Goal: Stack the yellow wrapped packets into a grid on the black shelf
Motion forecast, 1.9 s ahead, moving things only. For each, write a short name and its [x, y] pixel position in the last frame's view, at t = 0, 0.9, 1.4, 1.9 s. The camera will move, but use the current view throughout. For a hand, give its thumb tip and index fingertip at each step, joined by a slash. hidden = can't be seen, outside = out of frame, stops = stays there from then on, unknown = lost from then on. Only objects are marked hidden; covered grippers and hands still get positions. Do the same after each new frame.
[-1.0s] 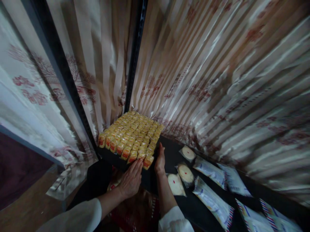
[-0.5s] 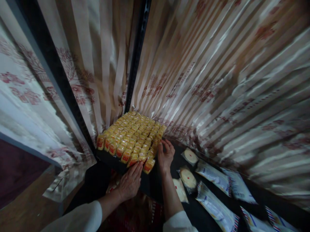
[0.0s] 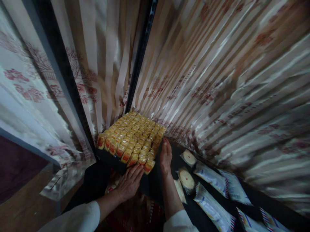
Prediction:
left hand: [136, 180]/[143, 170] [132, 176]/[140, 168] [133, 175]/[140, 165] [132, 180]/[142, 173]
right hand: [165, 144]/[163, 140] [163, 150]/[160, 143] [161, 148]/[158, 141] [164, 151]/[161, 145]

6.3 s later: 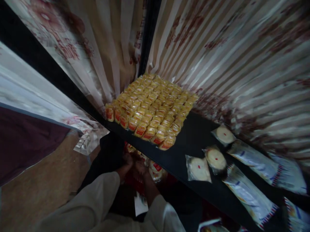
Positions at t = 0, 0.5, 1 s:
yellow wrapped packet: hidden [134, 154] [149, 174]

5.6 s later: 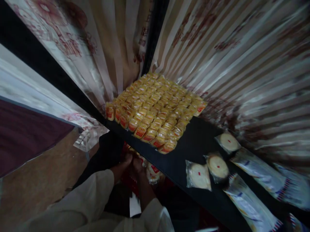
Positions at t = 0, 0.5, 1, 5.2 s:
yellow wrapped packet: hidden hidden [137, 166] [197, 113]

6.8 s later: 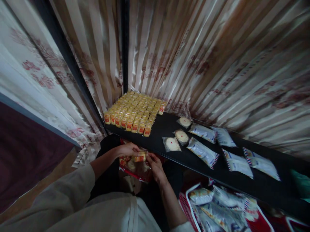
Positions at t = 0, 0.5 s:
yellow wrapped packet: [140, 157] [151, 149]
left hand: [141, 156]/[141, 155] [150, 146]/[153, 139]
right hand: [146, 154]/[145, 155] [157, 151]/[158, 145]

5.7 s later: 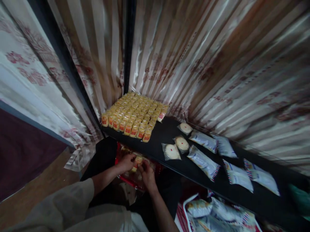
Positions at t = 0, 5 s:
yellow wrapped packet: [138, 161] [160, 119]
left hand: [136, 163]/[139, 161] [128, 160]/[129, 158]

